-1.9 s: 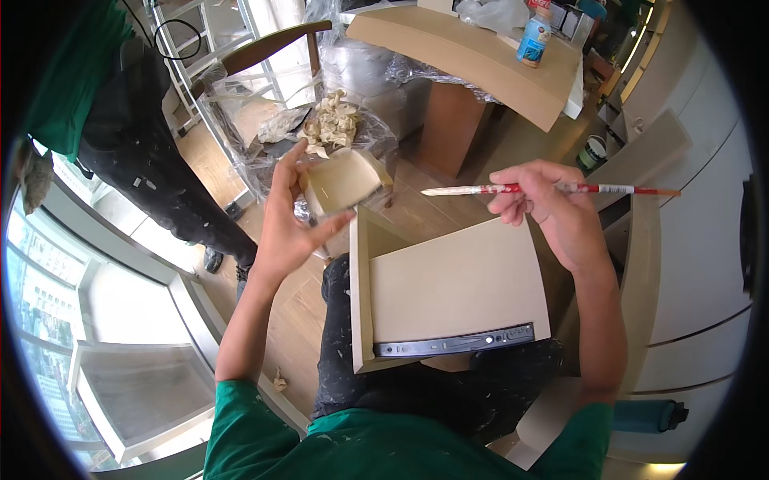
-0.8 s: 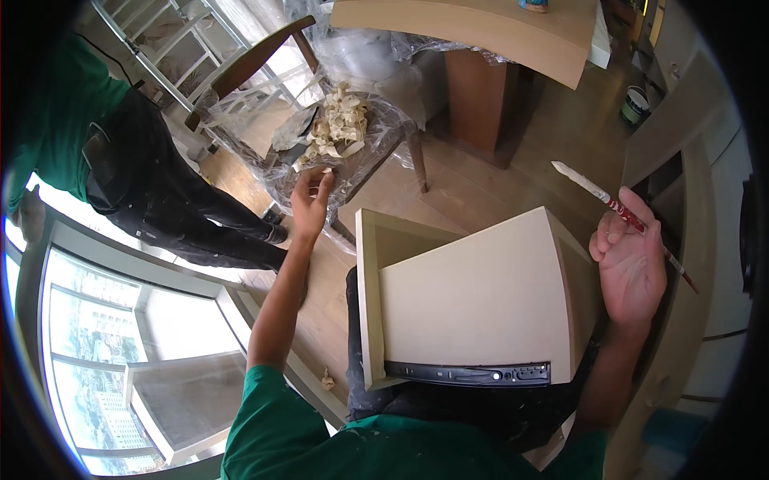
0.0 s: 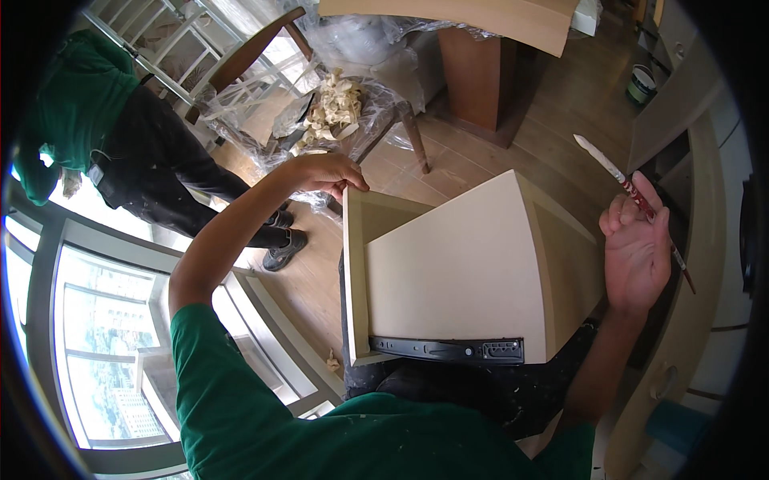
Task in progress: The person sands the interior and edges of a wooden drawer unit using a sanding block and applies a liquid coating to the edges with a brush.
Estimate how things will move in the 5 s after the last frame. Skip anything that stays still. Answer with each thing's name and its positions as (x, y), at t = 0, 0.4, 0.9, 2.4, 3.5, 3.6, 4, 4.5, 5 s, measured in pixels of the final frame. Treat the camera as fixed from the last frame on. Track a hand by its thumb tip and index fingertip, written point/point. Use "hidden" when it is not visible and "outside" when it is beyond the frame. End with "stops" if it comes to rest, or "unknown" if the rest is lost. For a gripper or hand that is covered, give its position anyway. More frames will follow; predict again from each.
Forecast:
thin red-handled paintbrush: (642, 202) (645, 203) (650, 183) (649, 182) (600, 179) (607, 184) (616, 199) (616, 191) (613, 198)
flat dark sanding block: (303, 108) (303, 108) (303, 108) (303, 108) (303, 108) (303, 108) (301, 103) (244, 96) (306, 257)
left hand: (369, 186)/(360, 190) (358, 192)/(357, 190) (357, 277)/(343, 225) (356, 297)/(325, 230) (306, 123)/(297, 107) (308, 119)/(298, 106) (301, 116)/(299, 111) (241, 107)/(250, 102) (304, 259)/(300, 256)
right hand: (668, 212)/(632, 168) (670, 215)/(635, 169) (675, 216)/(641, 163) (676, 216)/(640, 169) (641, 204)/(613, 174) (639, 202)/(612, 173) (635, 199)/(608, 173) (632, 192)/(605, 167) (626, 187)/(594, 162)

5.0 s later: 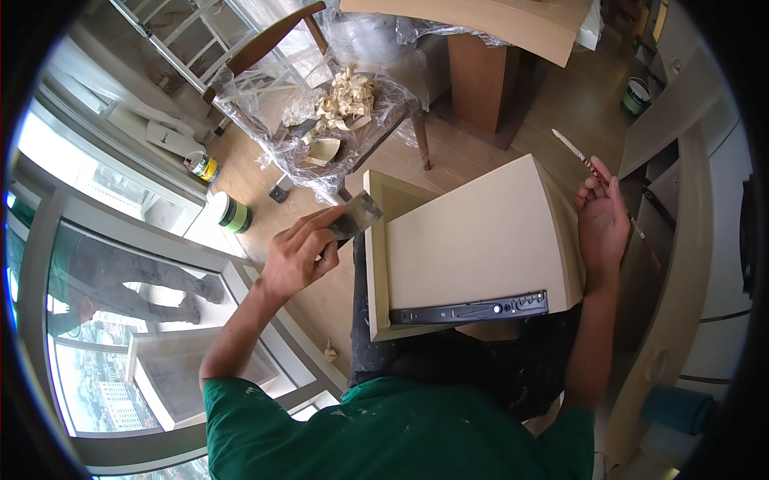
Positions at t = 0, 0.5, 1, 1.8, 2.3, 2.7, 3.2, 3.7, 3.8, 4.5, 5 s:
thin red-handled paintbrush: (607, 190) (604, 172) (586, 170) (587, 169) (581, 165) stops
flat dark sanding block: (352, 220) (367, 238) (374, 233) (376, 288) (375, 288) (370, 297) (373, 271) (373, 209) (377, 239) (378, 247) (375, 213)
left hand: (326, 236)/(324, 232) (351, 271)/(363, 239) (340, 246)/(379, 230) (346, 294)/(380, 285) (344, 293)/(376, 284) (345, 309)/(372, 298) (348, 293)/(376, 283) (345, 231)/(378, 219) (350, 255)/(380, 246) (354, 254)/(378, 247) (350, 229)/(383, 222)
right hand: (617, 180)/(591, 158) (607, 159)/(576, 137) (558, 133)/(529, 128) (558, 137)/(529, 130) (557, 137)/(529, 131) (560, 135)/(529, 130) (560, 136)/(530, 132) stops

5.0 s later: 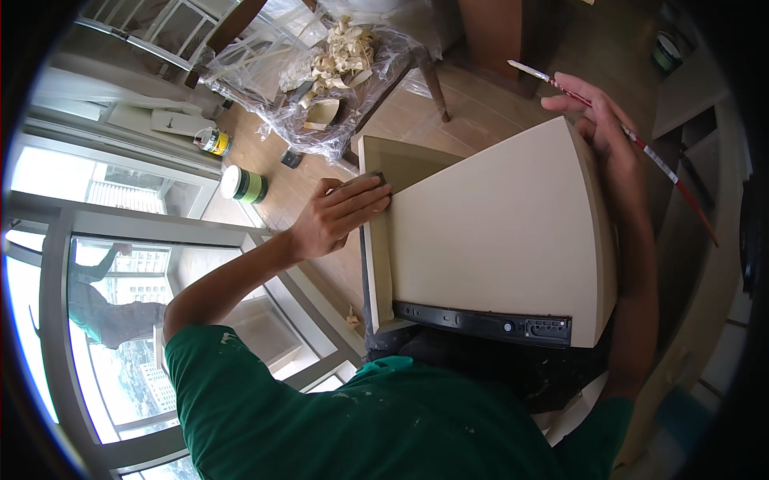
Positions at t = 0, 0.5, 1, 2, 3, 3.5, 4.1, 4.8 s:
thin red-handled paintbrush: (625, 130) (625, 132) (623, 129) (626, 126) (621, 118) (620, 121) (636, 133) (661, 153)
flat dark sanding block: (374, 184) (379, 160) (345, 103) (366, 172) (384, 308) (371, 320) (383, 301) (353, 166)
left hand: (351, 202)/(386, 191) (348, 176)/(387, 165) (325, 121)/(358, 98) (336, 196)/(372, 184) (354, 300)/(380, 298) (356, 336)/(369, 329) (355, 315)/(377, 303) (313, 181)/(348, 172)

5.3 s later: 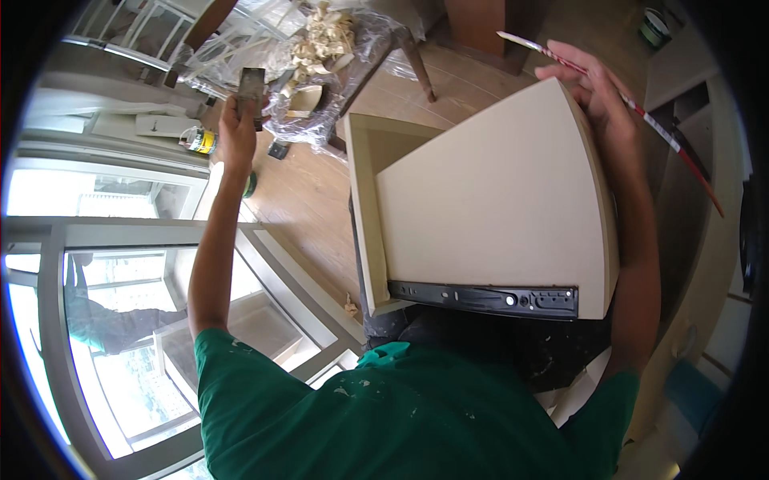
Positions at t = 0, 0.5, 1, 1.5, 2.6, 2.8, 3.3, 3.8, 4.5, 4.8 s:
beige wooden drawer with metal slide: (483, 210) (480, 204) (479, 212) (480, 211) (496, 204) (493, 196) (489, 193) (513, 176) (512, 169) (521, 170)
thin red-handled paintbrush: (625, 100) (625, 98) (621, 89) (624, 93) (649, 115) (630, 98) (629, 95) outside (504, 2) (530, 17)
flat dark sanding block: (251, 96) (280, 81) stops
left hand: (250, 102)/(254, 96) (248, 82)/(254, 90) (371, 189)/(330, 141) (385, 297)/(351, 216) (360, 214)/(337, 162) (352, 155)/(339, 121) (343, 118)/(365, 111) (364, 90)/(385, 87) (385, 68)/(407, 75) (409, 47)/(429, 55)
right hand: (592, 60)/(550, 49) (598, 60)/(556, 51) (601, 59)/(557, 48) (602, 57)/(558, 43) (584, 49)/(543, 39) (589, 54)/(547, 45) (595, 50)/(553, 39) (469, 5)/(455, 22) outside/(470, 2) (541, 3)/(496, 10)

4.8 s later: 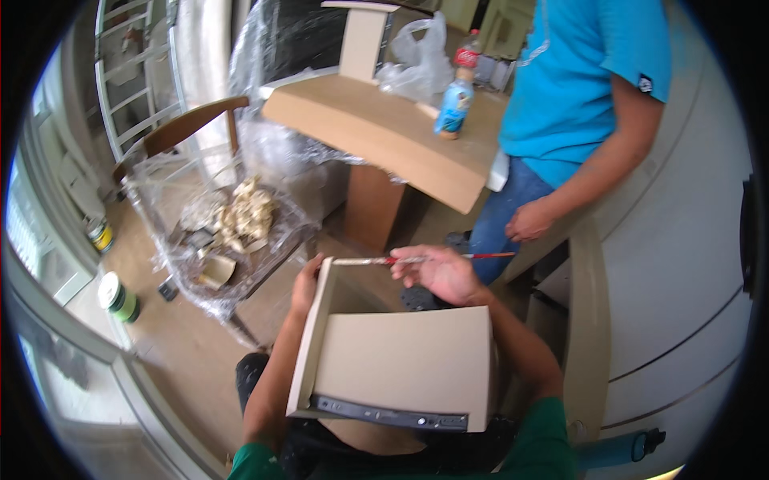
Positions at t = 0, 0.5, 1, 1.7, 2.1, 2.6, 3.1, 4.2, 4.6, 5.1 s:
beige wooden drawer with metal slide: (394, 360) (397, 350) (402, 351) (410, 349) (395, 362) (399, 370) stops
thin red-handled paintbrush: (421, 259) (413, 263) (416, 240) (408, 246) (392, 264) (382, 277) (385, 273) stops
left hand: (318, 253)/(331, 263) (321, 251)/(334, 261) (333, 250)/(348, 255) (330, 254)/(343, 256) (315, 259)/(333, 259) (313, 259)/(332, 259) (313, 264)/(333, 261) stops
right hand: (432, 249)/(397, 251) (395, 265)/(374, 248) (417, 227)/(401, 227) (403, 251)/(393, 248) (393, 271)/(384, 263) (384, 280)/(375, 273) (384, 276)/(376, 270) (387, 273)/(380, 265) (387, 275)/(381, 268) (387, 280)/(379, 273)

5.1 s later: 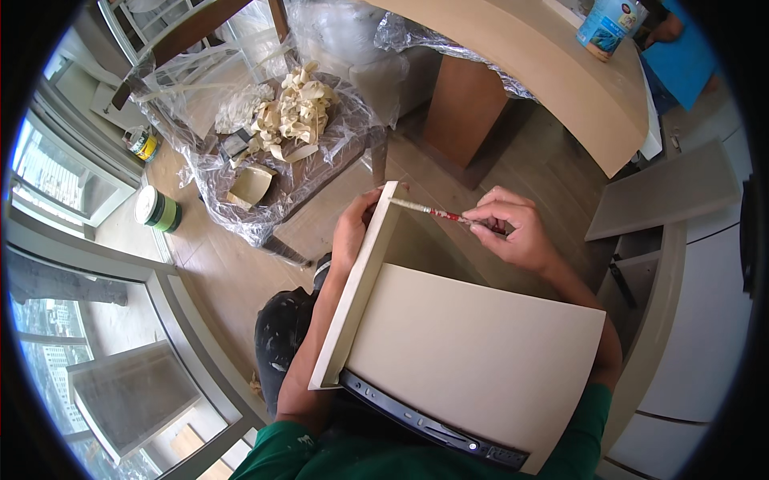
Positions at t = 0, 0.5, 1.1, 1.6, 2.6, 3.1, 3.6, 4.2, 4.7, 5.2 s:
beige wooden drawer with metal slide: (461, 354) (463, 353) (462, 352) (462, 351) (479, 330) (480, 320) (474, 320) (477, 316) (470, 322) (467, 328)
thin red-handled paintbrush: (478, 223) (463, 242) (472, 226) (466, 239) (474, 120) (302, 133) (310, 135) (322, 141) (461, 192) (456, 229)
left hand: (371, 194)/(400, 187) (371, 194)/(399, 187) (370, 194)/(398, 186) (371, 193)/(397, 186) (393, 186)/(414, 183) (415, 181)/(434, 185) (414, 180)/(434, 186) (404, 184)/(422, 185) (388, 185)/(407, 190) (380, 186)/(399, 183)
right hand: (475, 231)/(466, 220) (465, 246)/(454, 237) (472, 235)/(461, 225) (472, 238)/(460, 230) (479, 126)/(462, 116) (288, 147)/(286, 148) (296, 151)/(293, 152) (308, 157)/(300, 153) (467, 200)/(449, 190) (465, 229)/(463, 231)

